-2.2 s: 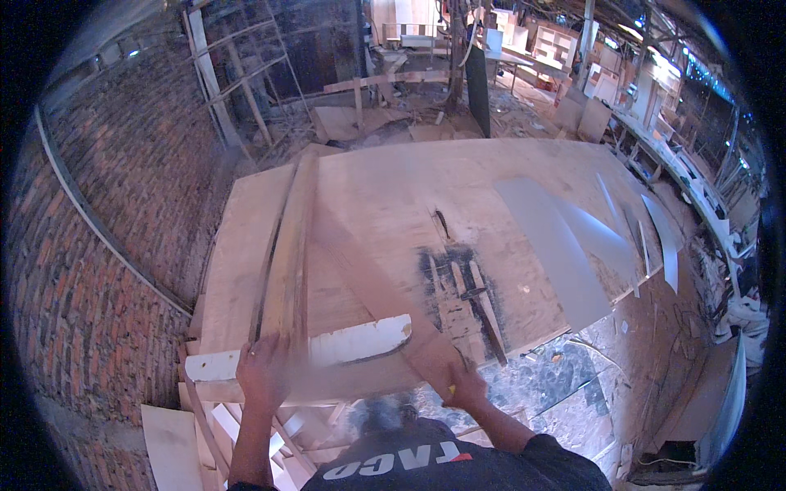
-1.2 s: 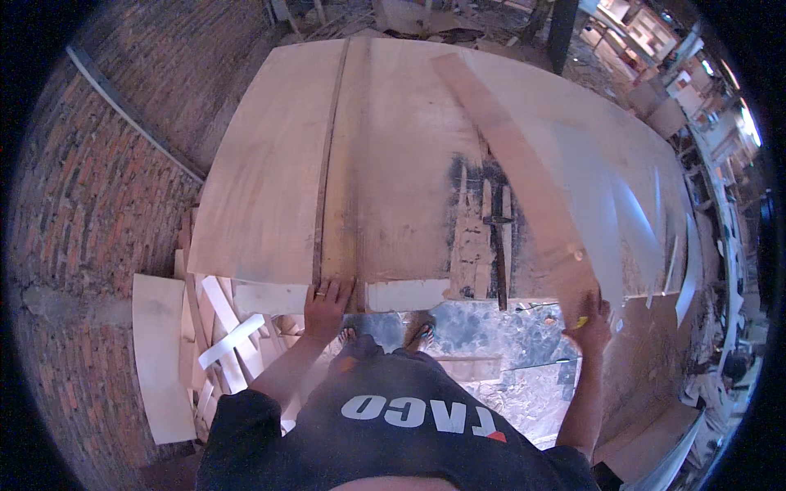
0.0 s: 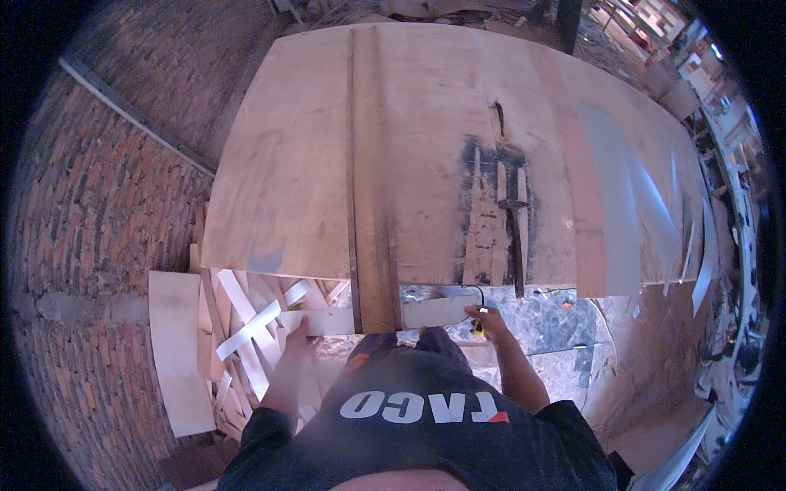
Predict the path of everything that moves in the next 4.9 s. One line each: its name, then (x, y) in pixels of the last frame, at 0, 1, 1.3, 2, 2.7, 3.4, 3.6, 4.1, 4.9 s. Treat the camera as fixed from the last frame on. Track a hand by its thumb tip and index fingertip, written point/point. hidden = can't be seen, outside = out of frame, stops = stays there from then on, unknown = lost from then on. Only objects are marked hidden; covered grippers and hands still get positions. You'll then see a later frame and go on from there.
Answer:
wooden T-shaped saw fence with white crosspiece: (371, 184) (417, 153) stops
yellow tape measure: (478, 325) (534, 345) (551, 320) (555, 301) (614, 294) (652, 291) (659, 285) (649, 278) (650, 278)
large notched grey laminate sheet: (618, 190) (618, 190) (618, 190) (618, 190) (618, 190) (618, 190) (618, 190) (606, 206) (607, 213)
left hand: (302, 318)/(312, 323) (458, 322)/(449, 325) (558, 301)/(561, 308) (565, 288)/(563, 291) (610, 285)/(611, 283) (591, 278)/(587, 278) (589, 288)/(581, 291) (578, 294)/(573, 301) (580, 292)/(575, 293)
right hand: (467, 310)/(468, 312) (532, 343)/(535, 329) (573, 350)/(572, 325) (587, 296)/(577, 297) (616, 307)/(613, 281) (643, 295)/(640, 290) (650, 289)/(650, 288) (649, 279)/(648, 278) (649, 279)/(648, 277)

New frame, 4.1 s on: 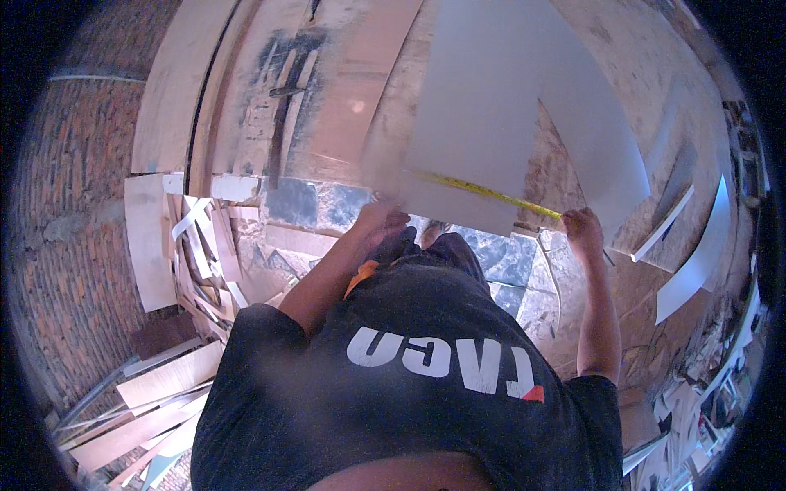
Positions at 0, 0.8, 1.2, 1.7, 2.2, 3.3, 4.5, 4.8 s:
yellow tape measure: (567, 218) (565, 218) (559, 227) (553, 229) (547, 233) (545, 235) stops
large notched grey laminate sheet: (481, 86) (482, 96) (477, 94) (475, 99) (471, 103) stops
left hand: (398, 198)/(403, 207) (398, 195)/(400, 197) (398, 200)/(399, 194) (393, 195)/(395, 194) (430, 207)/(442, 218) (427, 191)/(446, 205) stops
right hand: (565, 220)/(567, 219) (559, 219)/(562, 216) (555, 227)/(558, 224) (546, 228)/(548, 225) (541, 228)/(544, 227) (541, 231)/(544, 230) stops

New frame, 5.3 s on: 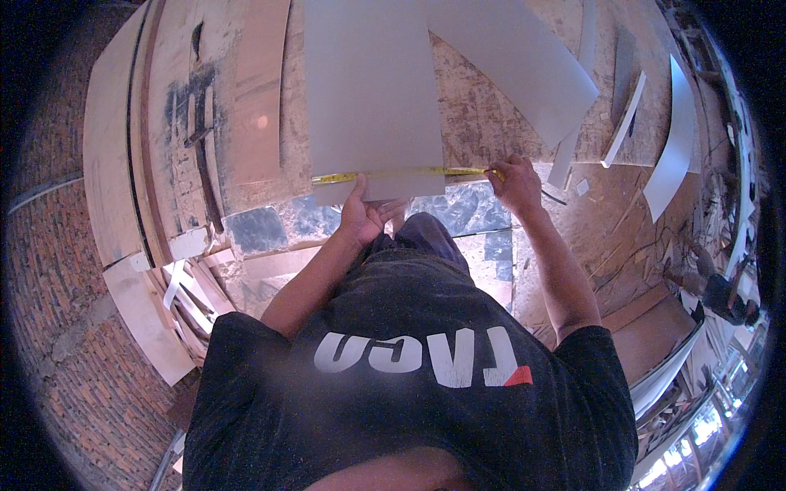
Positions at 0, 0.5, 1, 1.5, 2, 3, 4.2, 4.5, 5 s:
long reddish plywood strip: (257, 83) (257, 83) (257, 83) (257, 83) (257, 83) (257, 83) (257, 83) (257, 83) (246, 41)
yellow tape measure: (499, 176) (497, 175) (498, 175) (497, 174) (498, 175) (499, 174) (499, 170) (478, 160) (445, 201)
large notched grey laminate sheet: (372, 74) (372, 72) (371, 72) (370, 72) (370, 74) (369, 72) (328, 24) stops
left hand: (359, 174)/(387, 179) (359, 174)/(387, 179) (359, 174)/(387, 179) (359, 174)/(387, 180) (360, 175)/(387, 180) (360, 175)/(388, 180) (330, 208)/(333, 222) (238, 192)/(226, 192) (288, 171)/(252, 134)
right hand: (491, 174)/(495, 169) (492, 174)/(494, 170) (491, 173)/(494, 169) (493, 174)/(496, 168) (492, 174)/(495, 168) (493, 174)/(495, 169) (493, 173)/(497, 167) (472, 165)/(476, 160) (435, 204)/(443, 199)

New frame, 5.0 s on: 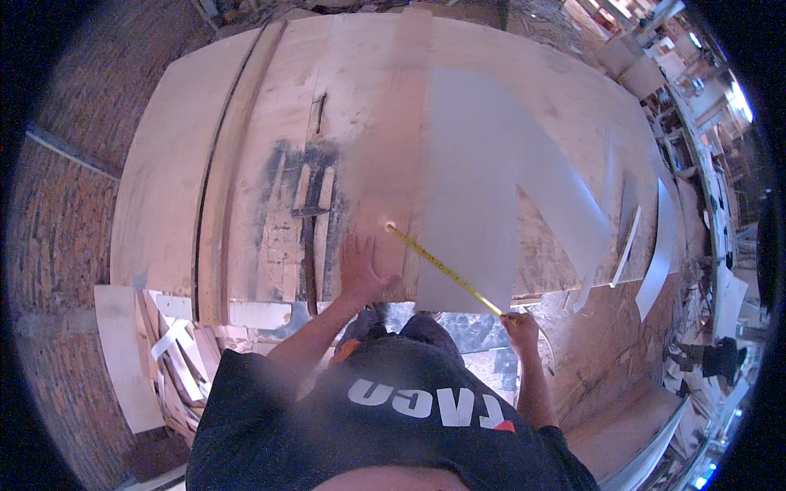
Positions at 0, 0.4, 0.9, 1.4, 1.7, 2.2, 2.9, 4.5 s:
wooden T-shaped saw fence with white crosspiece: (226, 166) (226, 166) (226, 166) (226, 166) (216, 184) (224, 188) (243, 195) (258, 176)
long reddish plywood strip: (395, 147) (400, 142) (443, 141) (455, 128) stops
yellow tape measure: (508, 319) (508, 320) (530, 270) (491, 236) (456, 209) (399, 132) (409, 132) (409, 133)
left hand: (397, 277)/(369, 233) (410, 273)/(381, 229) (452, 292)/(434, 250) (232, 320)/(230, 336) (249, 308)/(256, 306) (225, 325)/(229, 325) (199, 302)/(203, 317) (216, 300)/(208, 315)
right hand: (501, 321)/(506, 318) (503, 320)/(508, 320) (526, 272)/(526, 269) (488, 239)/(489, 237) (452, 211)/(460, 206) (394, 138)/(399, 133) (402, 137)/(408, 134) (402, 135)/(407, 131)

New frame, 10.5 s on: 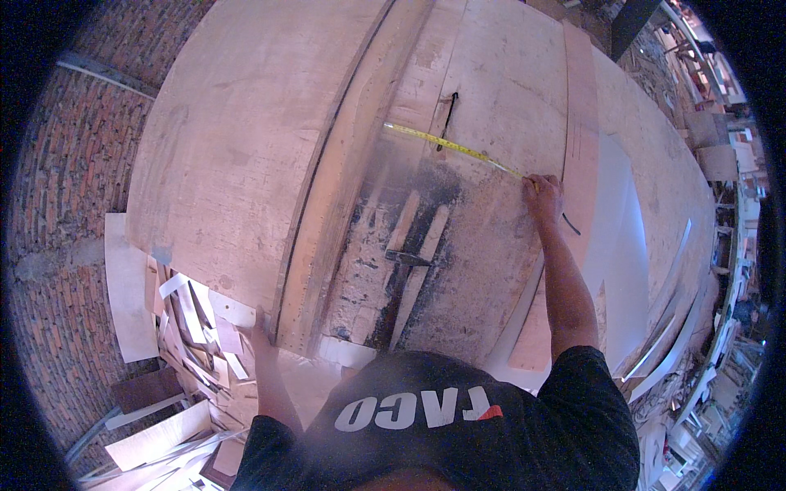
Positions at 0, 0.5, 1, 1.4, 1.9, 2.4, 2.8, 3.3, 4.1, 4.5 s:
wooden T-shaped saw fence with white crosspiece: (339, 169) (338, 168) (338, 167) (340, 167) (335, 193) (339, 191) (335, 200) (331, 201) (354, 156) (354, 161)
yellow tape measure: (532, 183) (532, 183) (532, 183) (537, 187) (557, 281) (545, 305) (545, 305) (545, 305) hidden hidden
dark hammer: (397, 297) (397, 297) (397, 297) (397, 297) (397, 297) (397, 304) (378, 266) (343, 265) (405, 76) (379, 71)
left hand: (260, 307)/(242, 312) (260, 308)/(242, 313) (260, 308)/(240, 311) (261, 307)/(243, 307) (249, 305)/(222, 314) (338, 301)/(276, 280) (337, 296)/(276, 279) (335, 295)/(278, 279) (358, 239)/(296, 214) (356, 242)/(297, 216)
right hand: (526, 182)/(531, 179) (526, 181)/(531, 178) (526, 181)/(531, 177) (528, 189)/(534, 185) (547, 268)/(567, 260) (392, 306)/(408, 279) (392, 282)/(390, 261) (362, 278)/(349, 258) (408, 93)/(416, 70) (369, 87)/(377, 67)

